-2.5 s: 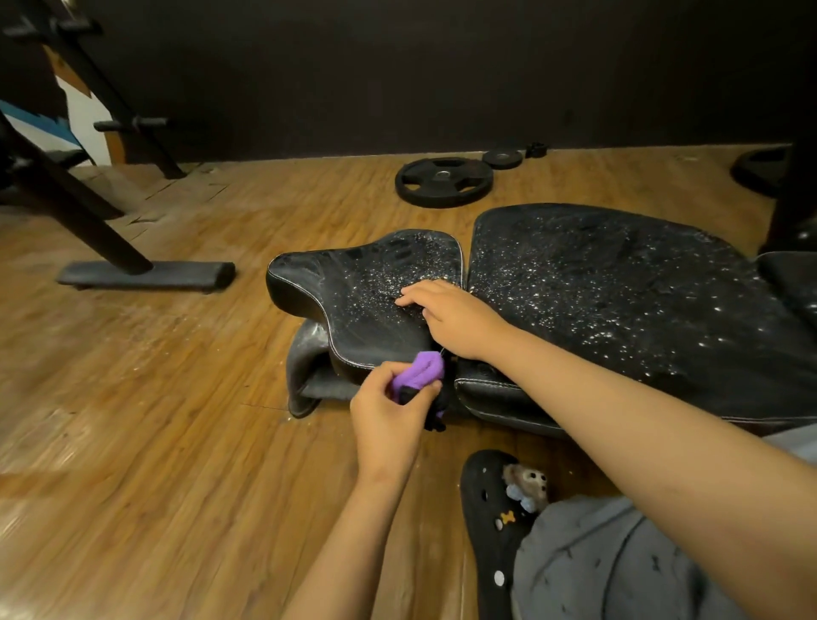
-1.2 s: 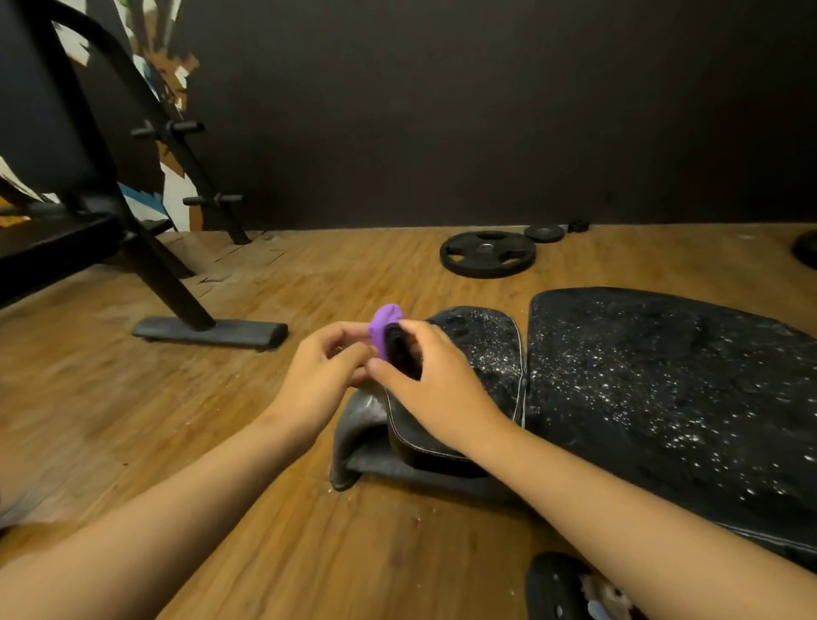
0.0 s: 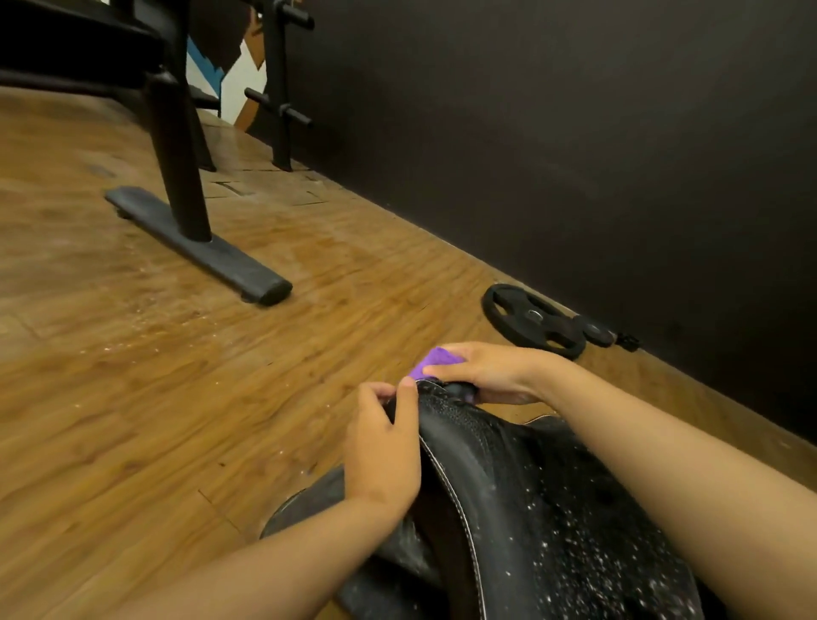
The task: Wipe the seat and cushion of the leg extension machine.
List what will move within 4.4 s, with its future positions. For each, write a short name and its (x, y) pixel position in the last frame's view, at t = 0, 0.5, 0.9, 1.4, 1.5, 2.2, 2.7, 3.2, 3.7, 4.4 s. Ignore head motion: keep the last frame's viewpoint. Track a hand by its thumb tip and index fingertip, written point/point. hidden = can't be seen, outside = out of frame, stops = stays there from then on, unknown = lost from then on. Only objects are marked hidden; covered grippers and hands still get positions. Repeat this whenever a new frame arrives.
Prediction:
purple and black cloth: (439, 368) (426, 364) (500, 401) (562, 402) (587, 414) (638, 448) (523, 400) (432, 361) (428, 386) (516, 485)
left hand: (403, 374)/(401, 393) (399, 376)/(404, 394) (403, 381)/(423, 374) (404, 379)/(416, 411) (404, 377)/(418, 409) (400, 381)/(419, 391) (396, 383)/(423, 383) (384, 377)/(414, 384) (386, 380)/(410, 379) (429, 387)/(422, 393)
right hand: (423, 378)/(417, 387) (407, 369)/(401, 380) (482, 416)/(483, 423) (550, 411)/(548, 415) (571, 420)/(565, 425) (613, 450)/(615, 451) (509, 407)/(512, 413) (421, 371)/(415, 367) (421, 393)/(409, 383) (507, 498)/(487, 479)

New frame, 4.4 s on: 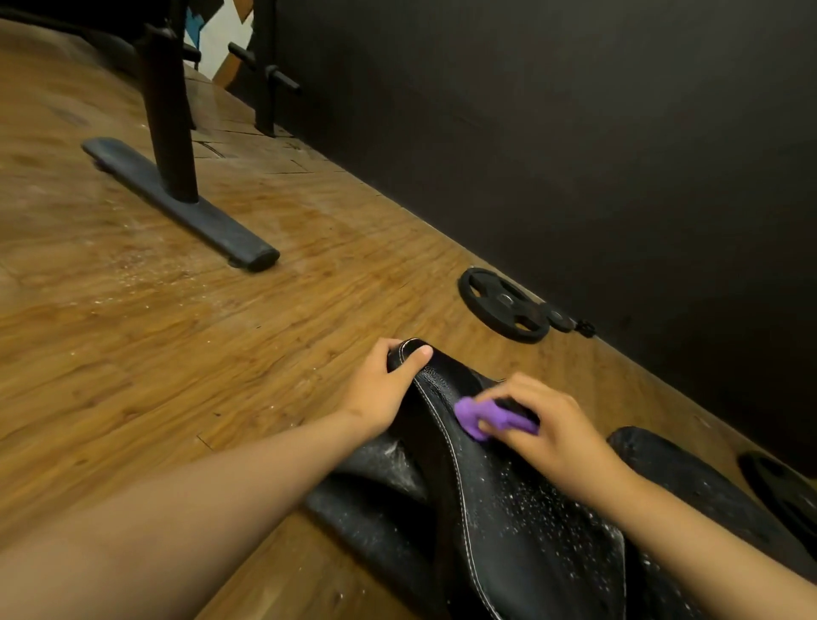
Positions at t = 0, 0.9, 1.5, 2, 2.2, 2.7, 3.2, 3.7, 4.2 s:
purple and black cloth: (493, 417) (521, 384) (545, 390) (557, 398) (535, 368) (533, 374) (487, 365) (591, 407) (568, 387)
left hand: (424, 344)/(416, 350) (457, 371)/(449, 364) (450, 366)/(447, 362) (450, 365)/(449, 362) (448, 367)/(448, 363) (447, 368)/(445, 364) (450, 371)/(442, 359) (482, 410)/(479, 389) (488, 400)/(486, 392)
right hand: (485, 426)/(470, 412) (509, 393)/(501, 385) (535, 398)/(526, 391) (547, 407)/(537, 395) (526, 376)/(521, 372) (520, 383)/(517, 375) (476, 376)/(470, 362) (575, 416)/(567, 401) (560, 393)/(549, 386)

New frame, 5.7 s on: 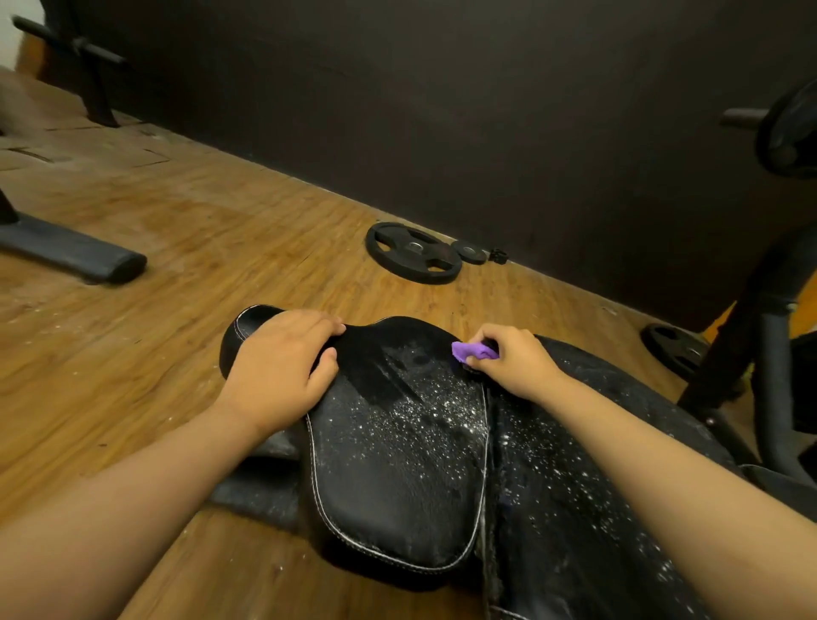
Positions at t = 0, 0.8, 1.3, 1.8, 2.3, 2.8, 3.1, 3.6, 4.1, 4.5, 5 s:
purple and black cloth: (475, 350) (472, 430) (454, 366) (451, 342) (437, 341) (408, 340) (356, 403) (336, 409) (243, 310) (283, 388) (224, 375)
left hand: (332, 347)/(336, 335) (357, 479)/(324, 429) (355, 479)/(327, 434) (347, 469)/(329, 434) (340, 471)/(328, 433) (339, 472)/(327, 431) (323, 481)/(297, 436) (317, 484)/(303, 443) (318, 485)/(300, 445) (313, 490)/(296, 450) (323, 476)/(293, 457)
right hand: (469, 360)/(472, 357) (464, 442)/(459, 432) (446, 375)/(441, 370) (445, 349)/(446, 346) (425, 347)/(426, 344) (395, 349)/(392, 344) (349, 416)/(335, 403) (334, 422)/(312, 409) (238, 321)/(227, 319) (272, 393)/(262, 384) (229, 372)/(208, 370)

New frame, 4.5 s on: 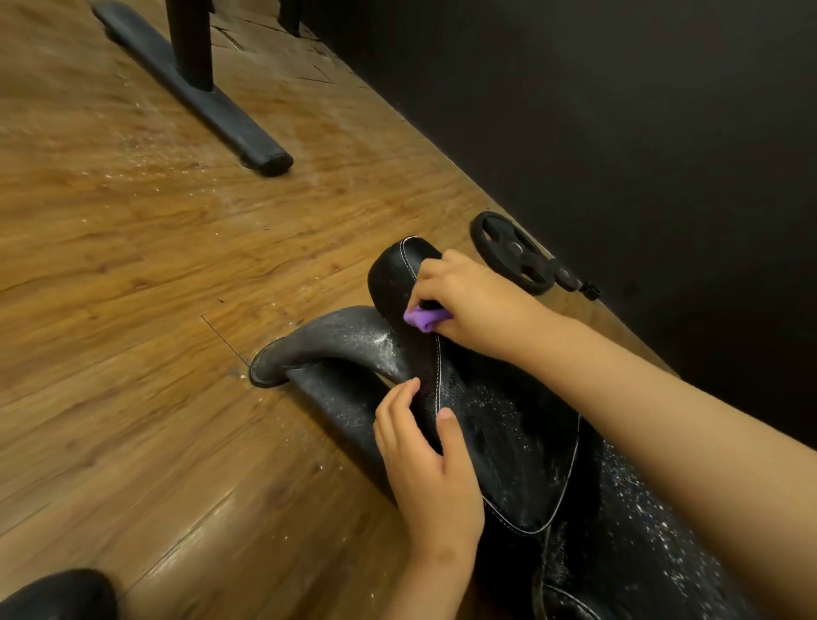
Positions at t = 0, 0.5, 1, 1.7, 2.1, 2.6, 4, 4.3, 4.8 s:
purple and black cloth: (426, 317) (377, 284) (481, 292) (387, 265) (402, 233) (459, 310) (526, 407) (560, 438) (568, 474)
left hand: (444, 411)/(425, 373) (441, 405)/(418, 378) (440, 408)/(420, 382) (455, 417)/(414, 383) (451, 426)/(416, 387) (443, 424)/(417, 387) (426, 435)/(419, 408) (464, 431)/(423, 406) (457, 434)/(420, 409)
right hand: (419, 317)/(408, 306) (382, 284)/(366, 274) (468, 303)/(458, 292) (376, 263)/(382, 256) (397, 229)/(405, 226) (456, 315)/(443, 298) (521, 411)/(512, 395) (549, 443)/(542, 427) (557, 477)/(561, 468)

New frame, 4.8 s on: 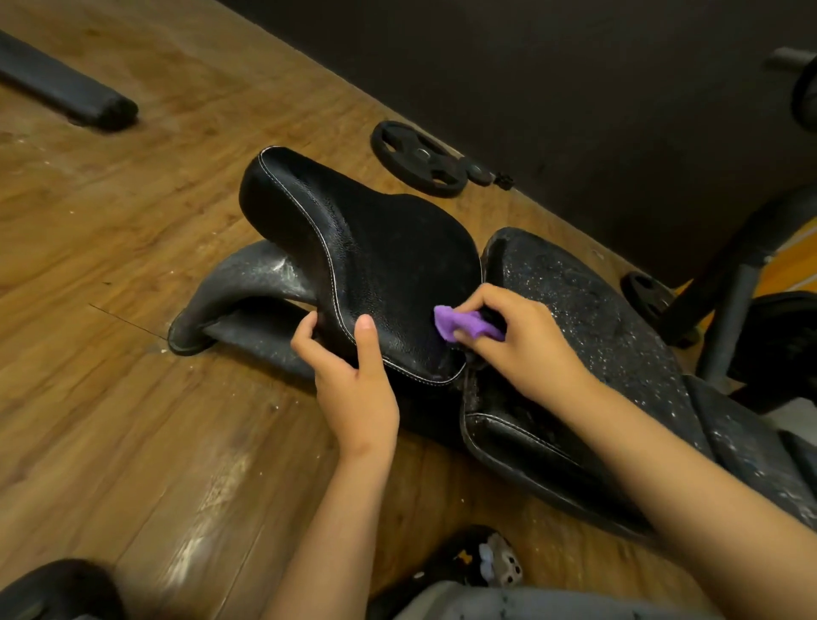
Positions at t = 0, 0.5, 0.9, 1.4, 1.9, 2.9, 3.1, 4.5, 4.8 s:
purple and black cloth: (465, 325) (475, 337) (453, 377) (495, 294) (473, 352) (554, 306) (583, 358) (659, 536) (752, 558)
left hand: (361, 322)/(325, 313) (358, 320)/(322, 314) (358, 320)/(320, 312) (382, 315)/(332, 284) (370, 312)/(330, 289) (389, 319)/(361, 286) (466, 330)/(448, 285) (568, 422)/(505, 385) (566, 422)/(503, 383)
right hand: (457, 330)/(458, 321) (464, 342)/(465, 329) (455, 385)/(450, 362) (496, 291)/(500, 286) (469, 341)/(480, 344) (543, 295)/(550, 297) (570, 349)/(576, 344) (658, 533)/(668, 519) (755, 554)/(763, 546)

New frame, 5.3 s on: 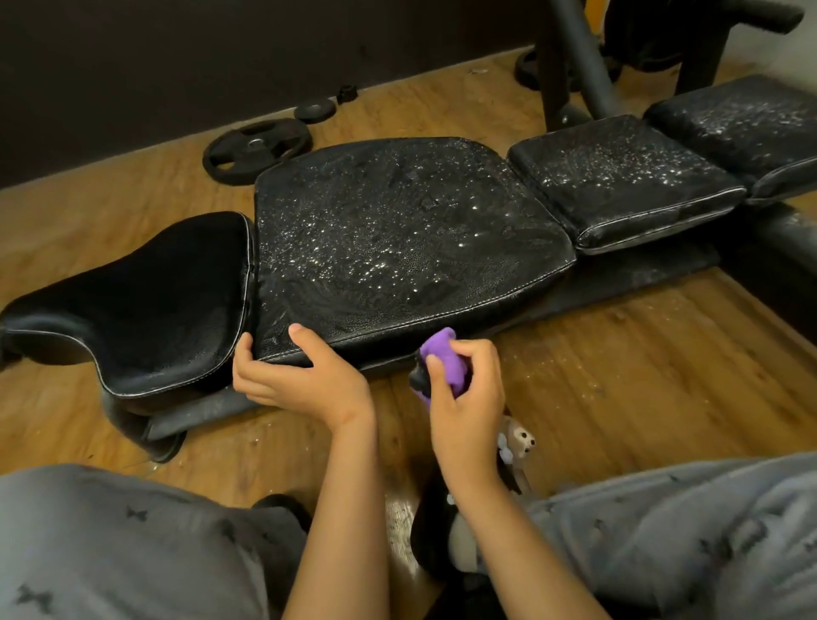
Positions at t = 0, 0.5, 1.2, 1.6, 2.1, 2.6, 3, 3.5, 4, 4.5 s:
purple and black cloth: (440, 363) (504, 344) (359, 393) (363, 393) (331, 406) (301, 408) (312, 405) (305, 398) (343, 361) (281, 254)
left hand: (294, 324)/(261, 326) (299, 324)/(257, 331) (275, 342)/(251, 333) (321, 401)/(311, 396) (360, 421)/(333, 381) (311, 408)/(292, 413) (310, 411)/(290, 409) (302, 401)/(282, 394) (351, 367)/(331, 344) (242, 299)/(270, 251)
right hand: (432, 363)/(437, 361) (510, 340)/(519, 336) (352, 381)/(364, 381) (356, 386)/(368, 383) (351, 385)/(340, 392) (430, 336)/(422, 327) (437, 342)/(429, 333) (433, 343)/(426, 332) (410, 359)/(422, 314) (243, 303)/(300, 266)

